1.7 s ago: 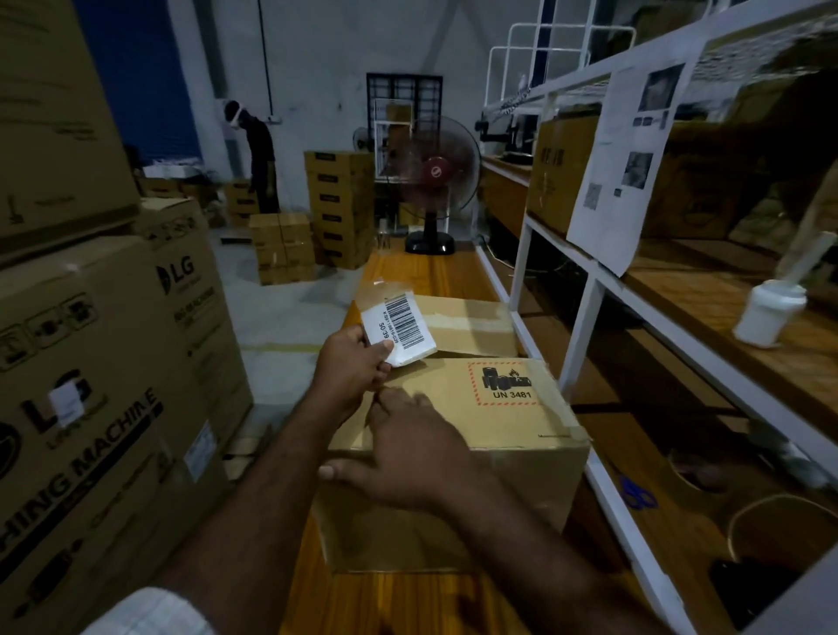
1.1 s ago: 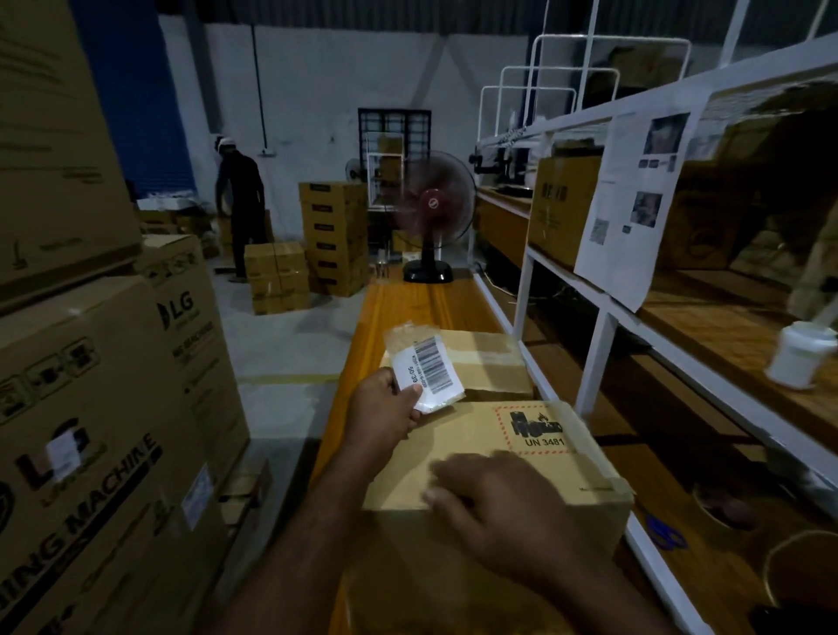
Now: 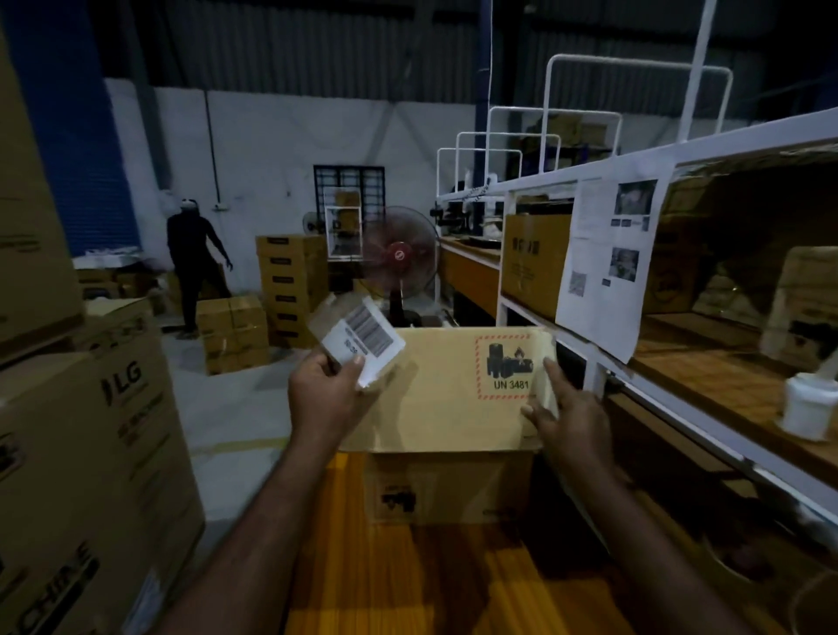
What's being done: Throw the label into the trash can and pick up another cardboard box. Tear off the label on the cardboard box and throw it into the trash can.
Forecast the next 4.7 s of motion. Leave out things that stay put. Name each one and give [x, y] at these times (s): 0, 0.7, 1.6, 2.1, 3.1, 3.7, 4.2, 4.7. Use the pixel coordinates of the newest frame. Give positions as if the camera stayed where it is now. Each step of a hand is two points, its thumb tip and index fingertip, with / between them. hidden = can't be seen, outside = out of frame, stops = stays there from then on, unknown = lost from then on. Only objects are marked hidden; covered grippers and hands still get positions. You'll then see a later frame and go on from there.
white barcode label with tape: [361, 339] [355, 360] [359, 464] outside hidden hidden hidden hidden
left hand: [361, 354]/[354, 347] [362, 371]/[356, 360] [363, 460]/[370, 469] outside unknown
right hand: [524, 406]/[552, 353] [514, 407]/[524, 378] [386, 450]/[382, 448] outside unknown

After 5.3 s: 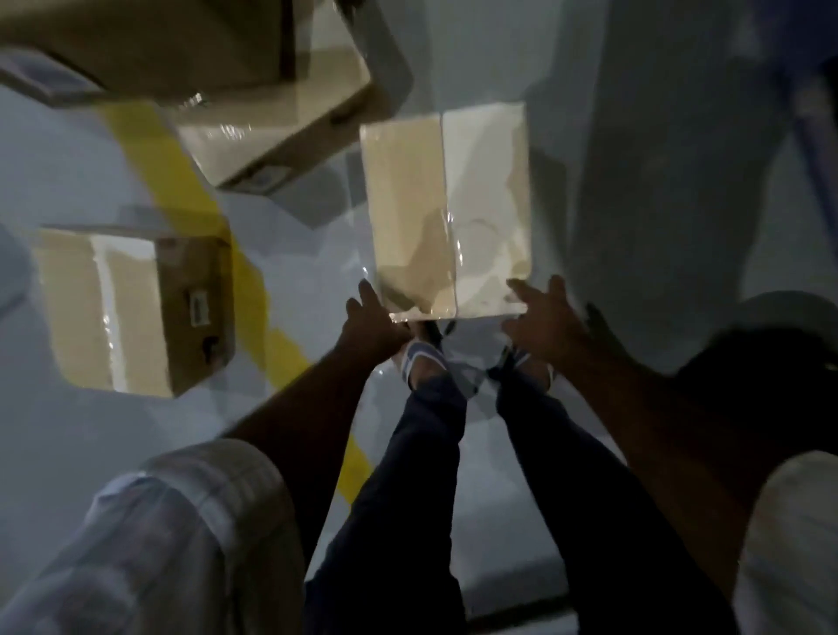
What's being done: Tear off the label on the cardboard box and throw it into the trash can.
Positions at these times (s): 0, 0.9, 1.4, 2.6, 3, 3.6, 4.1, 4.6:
Pico cardboard box with torn patch: [446, 213] [719, 268] hidden hidden hidden hidden hidden hidden

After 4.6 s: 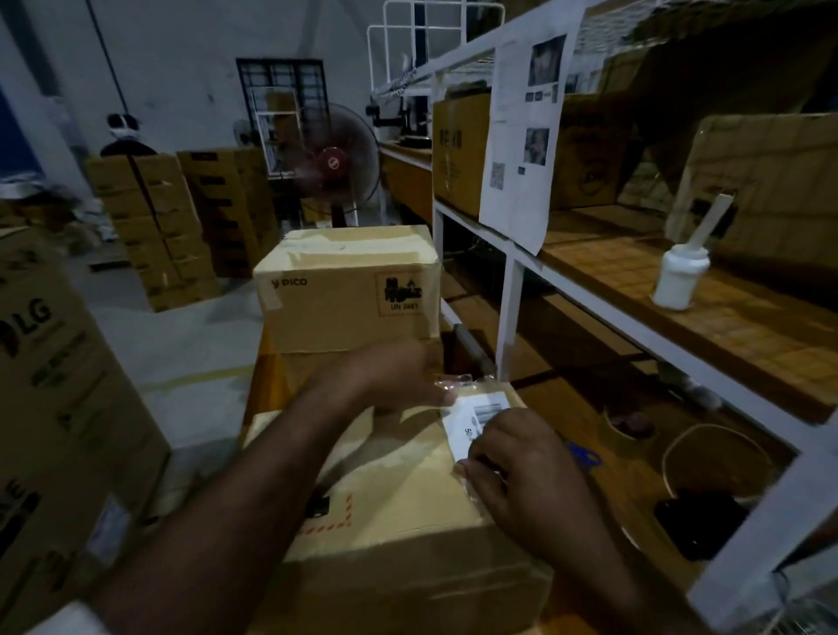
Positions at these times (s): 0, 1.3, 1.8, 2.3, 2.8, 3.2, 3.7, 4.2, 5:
Pico cardboard box with torn patch: [399, 511] [407, 483] stops
white barcode label with tape: [474, 422] [465, 391] [469, 389] [467, 387] [469, 384] [472, 384] [480, 373] [486, 345] [421, 312]
left hand: [458, 397]/[447, 374] [464, 370]/[464, 357] [453, 378]/[454, 373] [459, 378]/[459, 367] [450, 386]/[453, 379] [450, 386]/[453, 378] [460, 386]/[470, 381] [458, 347]/[473, 344] [415, 327]/[423, 319]
right hand: [461, 466]/[476, 473] [466, 373]/[468, 373] [467, 370]/[470, 360] [454, 375]/[463, 376] [467, 375]/[473, 355] [476, 381]/[480, 383] [478, 370]/[477, 363] [487, 360]/[485, 347] [429, 384]/[445, 363]

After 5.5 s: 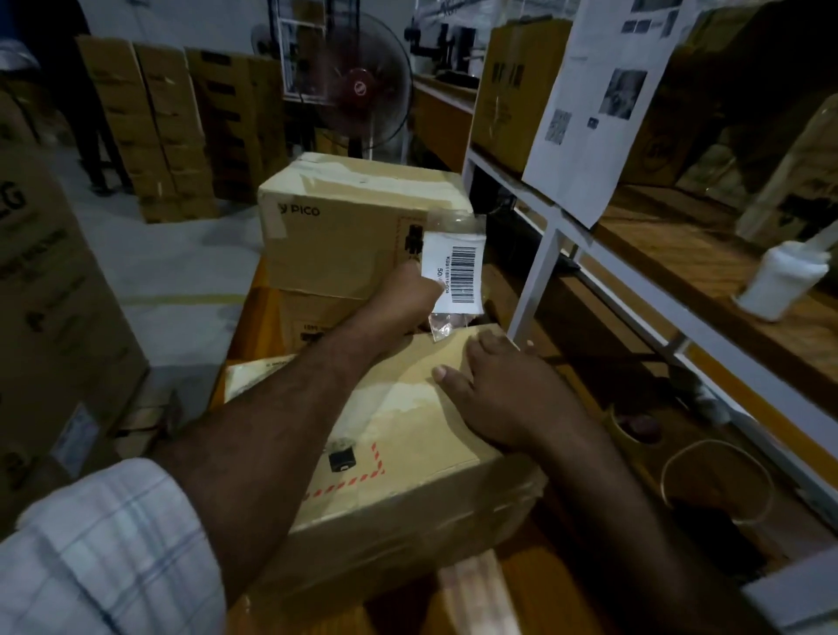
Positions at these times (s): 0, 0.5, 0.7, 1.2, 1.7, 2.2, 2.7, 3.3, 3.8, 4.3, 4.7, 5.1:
Pico cardboard box with torn patch: [399, 465] [395, 463] [395, 460] [394, 463] [396, 460] [396, 458] [390, 455] [394, 450] [336, 346] outside [374, 59] [372, 113]
white barcode label with tape: [453, 272] [459, 275] [461, 276] [454, 275] [455, 274] [454, 274] [454, 274] [272, 249] [198, 208] outside outside [327, 86]
left hand: [440, 286]/[450, 280] [442, 289]/[453, 282] [444, 289]/[455, 280] [442, 287]/[452, 281] [444, 284]/[452, 277] [443, 286]/[454, 278] [441, 286]/[446, 280] [267, 271]/[284, 271] [181, 221]/[196, 218] outside outside [310, 103]/[317, 89]
right hand: [440, 362]/[467, 341] [412, 377]/[465, 397] [402, 422]/[457, 428] [425, 374]/[444, 349] [434, 359]/[476, 349] [438, 354]/[479, 375] [414, 371]/[445, 346] [461, 355]/[493, 331] [428, 291]/[435, 240] [448, 64]/outside [420, 145]/[464, 45] [418, 198]/[431, 157]

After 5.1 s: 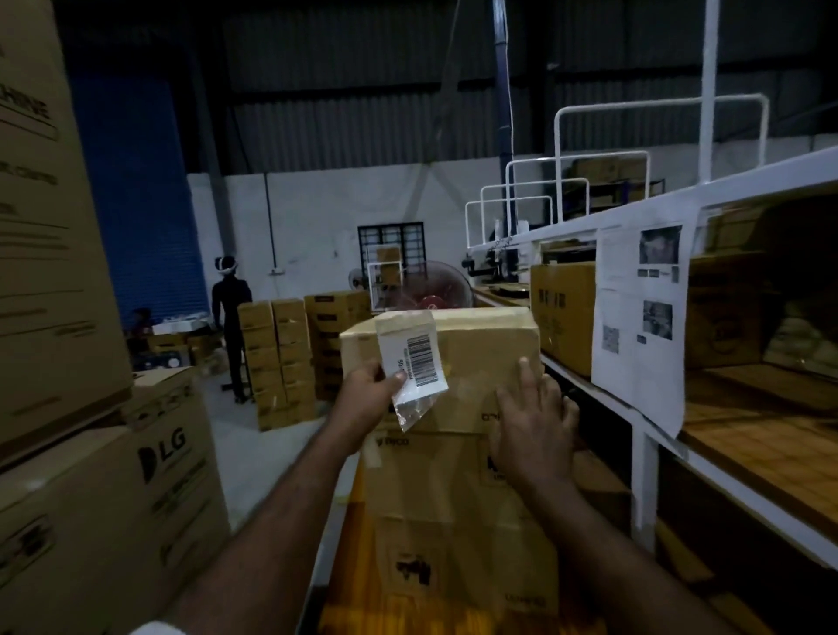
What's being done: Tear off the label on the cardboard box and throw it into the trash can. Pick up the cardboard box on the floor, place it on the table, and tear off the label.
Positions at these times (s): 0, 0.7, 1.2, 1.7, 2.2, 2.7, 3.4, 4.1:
Pico cardboard box with torn patch: [448, 371] [456, 387] hidden hidden hidden hidden hidden hidden
white barcode label with tape: [412, 363] [344, 542] outside hidden hidden hidden hidden hidden
left hand: [401, 376]/[405, 366] [324, 547]/[326, 554] outside unknown
right hand: [496, 429]/[501, 392] [361, 542]/[354, 536] outside unknown

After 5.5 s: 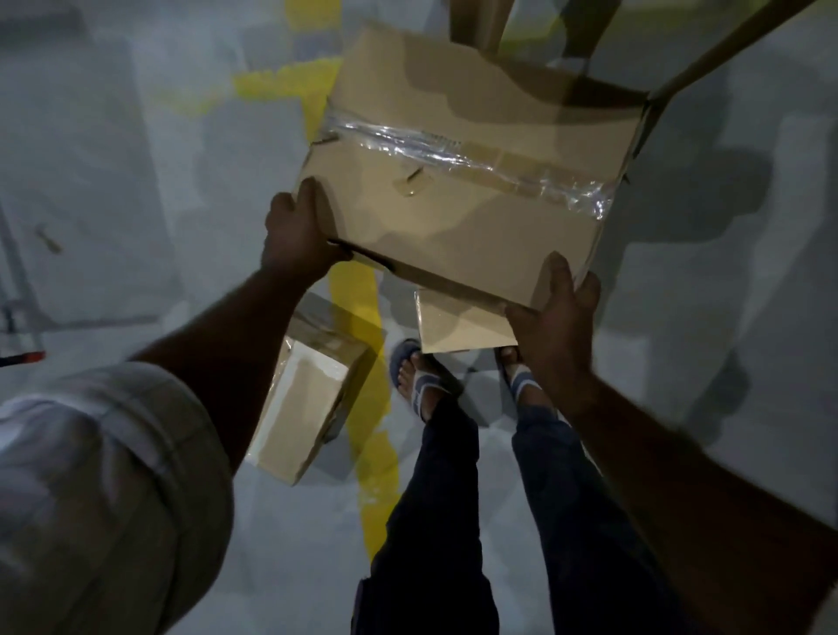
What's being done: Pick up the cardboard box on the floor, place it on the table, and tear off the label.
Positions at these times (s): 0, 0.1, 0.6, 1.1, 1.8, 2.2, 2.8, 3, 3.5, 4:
long lithium battery cardboard box: [469, 170] [466, 177] [414, 242] outside hidden hidden hidden hidden hidden hidden
left hand: [358, 264]/[308, 187] [358, 258]/[317, 194] [125, 278]/[24, 236] unknown
right hand: [509, 305]/[556, 256] [528, 290]/[564, 248] outside unknown

